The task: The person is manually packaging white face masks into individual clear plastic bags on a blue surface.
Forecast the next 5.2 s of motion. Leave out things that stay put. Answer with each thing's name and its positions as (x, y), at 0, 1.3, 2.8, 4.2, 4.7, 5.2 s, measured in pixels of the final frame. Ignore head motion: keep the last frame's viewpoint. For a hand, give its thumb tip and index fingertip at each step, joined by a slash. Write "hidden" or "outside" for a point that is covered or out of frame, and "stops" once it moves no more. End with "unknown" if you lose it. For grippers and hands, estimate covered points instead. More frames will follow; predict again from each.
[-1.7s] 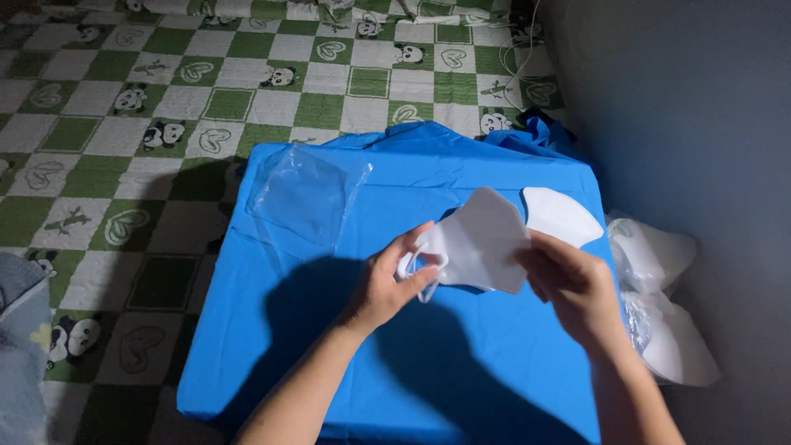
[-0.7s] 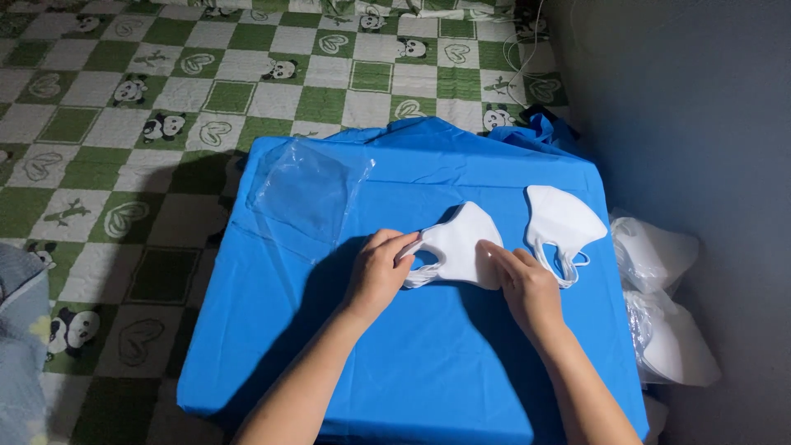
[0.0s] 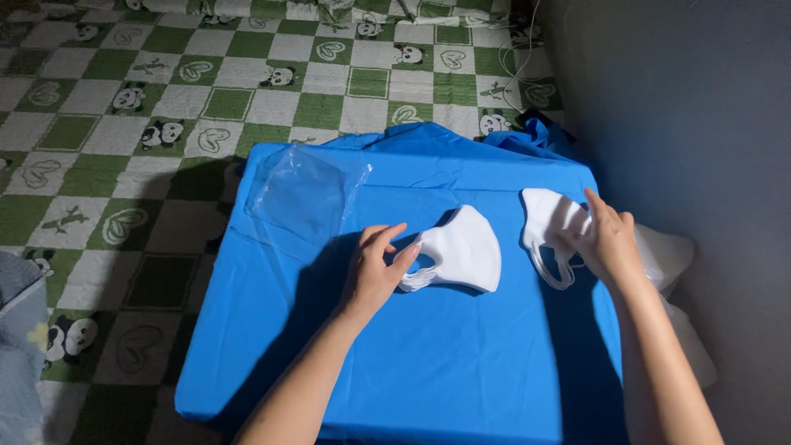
white face mask: (554, 221) (473, 240) (466, 246) hidden hidden hidden
white face mask: hidden (559, 220) (552, 219) (478, 241) (464, 245) (461, 245)
right hand: (568, 236)/(587, 190) (511, 258)/(520, 219) (576, 230)/(580, 190) (518, 256)/(527, 218) (495, 255)/(491, 229) (498, 261)/(483, 246)

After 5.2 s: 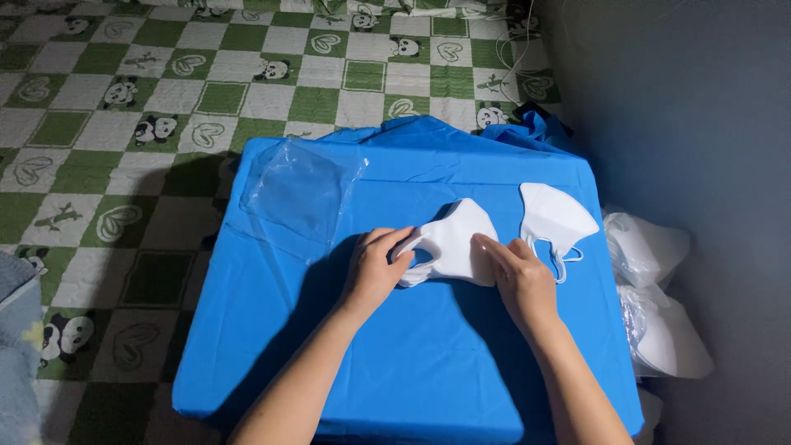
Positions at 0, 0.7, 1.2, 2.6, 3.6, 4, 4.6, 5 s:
white face mask: (556, 216) (549, 217) (559, 218) (460, 242) (458, 237) (458, 237) hidden hidden
white face mask: hidden hidden (539, 213) (539, 213) (552, 219) (460, 279) (458, 242) (467, 242)
left hand: (410, 252)/(410, 227) (414, 241)/(401, 221) (416, 247)/(409, 220) (406, 251)/(413, 230) (420, 249)/(411, 219) (445, 299)/(425, 216) (411, 244)/(411, 222) (416, 255)/(409, 223)
right hand: (496, 257)/(480, 242) (570, 233)/(581, 184) (598, 212)/(593, 207) (491, 254)/(482, 245) (581, 213)/(579, 209) (522, 265)/(517, 263) (500, 247)/(508, 219) (491, 246)/(510, 218)

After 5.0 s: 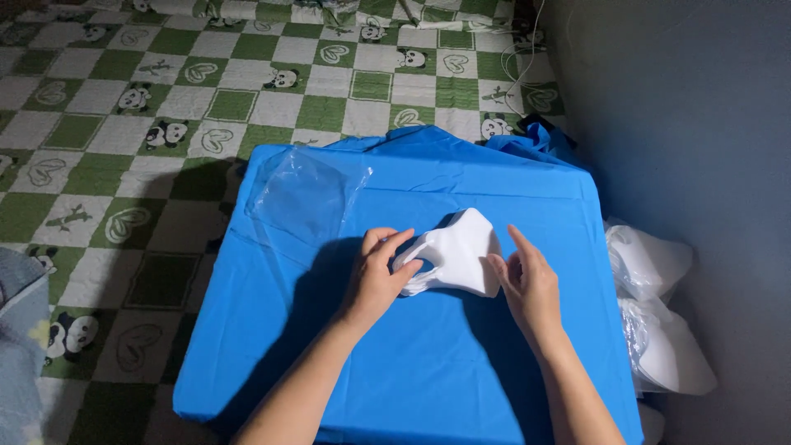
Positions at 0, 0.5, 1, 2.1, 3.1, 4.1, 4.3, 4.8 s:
stack of white face masks: (459, 258) (490, 262) (513, 282) (505, 287) (441, 322) (455, 317) (463, 317) (470, 316)
clear plastic bag: (307, 204) (307, 204) (307, 204) (307, 204) (307, 204) (321, 197) (326, 209) (325, 189)
left hand: (417, 262)/(411, 231) (465, 237)/(432, 216) (477, 261)/(452, 240) (453, 298)/(455, 263) (391, 327)/(391, 289) (288, 226)/(309, 198) (296, 246)/(320, 209) (325, 253)/(334, 215)
right hand: (492, 255)/(511, 227) (477, 259)/(503, 228) (475, 275)/(510, 223) (480, 313)/(491, 252) (469, 312)/(484, 264) (464, 314)/(475, 268) stops

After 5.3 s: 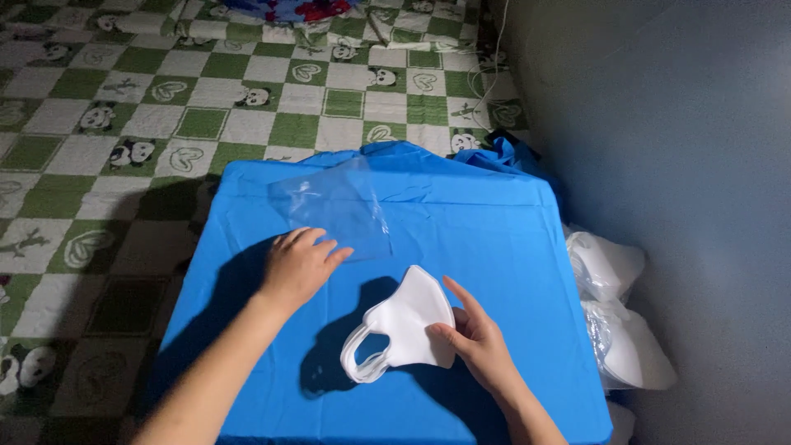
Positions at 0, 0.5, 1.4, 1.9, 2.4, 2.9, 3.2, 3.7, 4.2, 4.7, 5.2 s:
stack of white face masks: (409, 323) (408, 325) (401, 325) (394, 314) (394, 311) (391, 304) (390, 300) (389, 292) (389, 290) (393, 272) (394, 251)
clear plastic bag: (331, 214) (345, 217) (384, 241) (389, 238) (393, 239) (397, 242) (400, 236) (391, 247) (385, 250) (382, 248) (381, 239)
left hand: (349, 253)/(333, 247) (329, 234)/(339, 225) (379, 277)/(379, 258) (380, 257)/(387, 246) (380, 270)/(383, 271) (378, 277)/(338, 228) (376, 279)/(338, 228) (378, 281)/(373, 256) (379, 279)/(365, 251) (370, 264)/(356, 252) (358, 276)/(356, 249)
right hand: (437, 326)/(446, 279) (436, 325)/(446, 280) (429, 327)/(437, 275) (431, 319)/(399, 294) (421, 307)/(404, 286) (417, 295)/(407, 275) (418, 295)/(408, 276) (399, 345)/(409, 275) (420, 310)/(404, 273) (416, 293)/(377, 259) (407, 271)/(376, 236)

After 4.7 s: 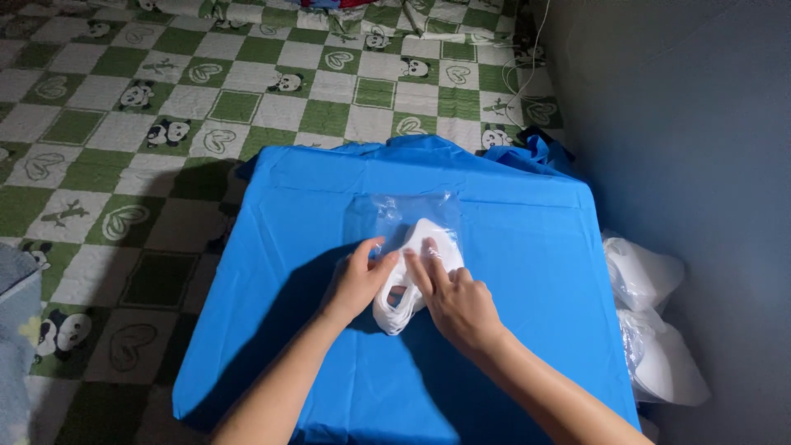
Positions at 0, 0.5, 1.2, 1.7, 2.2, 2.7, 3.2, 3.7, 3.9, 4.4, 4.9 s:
stack of white face masks: (423, 265) (423, 243) (410, 213) (411, 213) (417, 211) (417, 211) (417, 211) (415, 211) (416, 208) (424, 227) (426, 234)
clear plastic bag: (412, 240) (411, 231) (402, 217) (405, 221) (410, 219) (410, 219) (410, 219) (409, 220) (408, 219) (417, 238) (420, 242)
left hand: (399, 255)/(384, 242) (385, 266)/(385, 239) (394, 286)/(393, 217) (388, 262)/(391, 252) (408, 258)/(415, 214) (400, 241)/(418, 206) (378, 250)/(386, 219) (403, 254)/(399, 210) (402, 233)/(408, 203) (382, 257)/(398, 218) (387, 265)/(397, 230)
right hand: (443, 287)/(408, 250) (433, 264)/(405, 227) (420, 243)/(386, 201) (433, 278)/(420, 236) (425, 275)/(422, 235) (430, 280)/(425, 235) (428, 282)/(429, 237) (419, 252)/(431, 209) (422, 241)/(425, 213) (452, 270)/(442, 243) (394, 338)/(395, 298)

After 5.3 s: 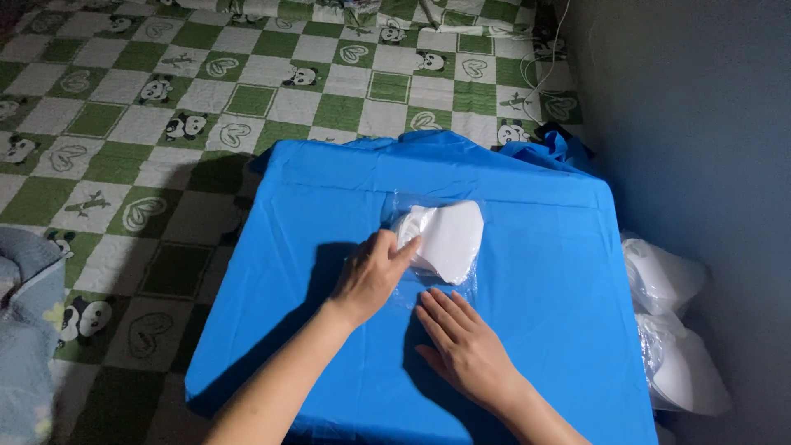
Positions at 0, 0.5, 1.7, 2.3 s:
stack of white face masks: (441, 240) (441, 242) (444, 243) (472, 244)
clear plastic bag: (435, 248) (435, 254) (440, 244) (467, 247)
left hand: (414, 250)/(392, 259) (408, 285)/(416, 270) (406, 264)/(389, 240) (450, 275)/(451, 247)
right hand: (417, 346)/(415, 307) (481, 332)/(462, 308) (477, 269)/(482, 272) (489, 267)/(493, 249)

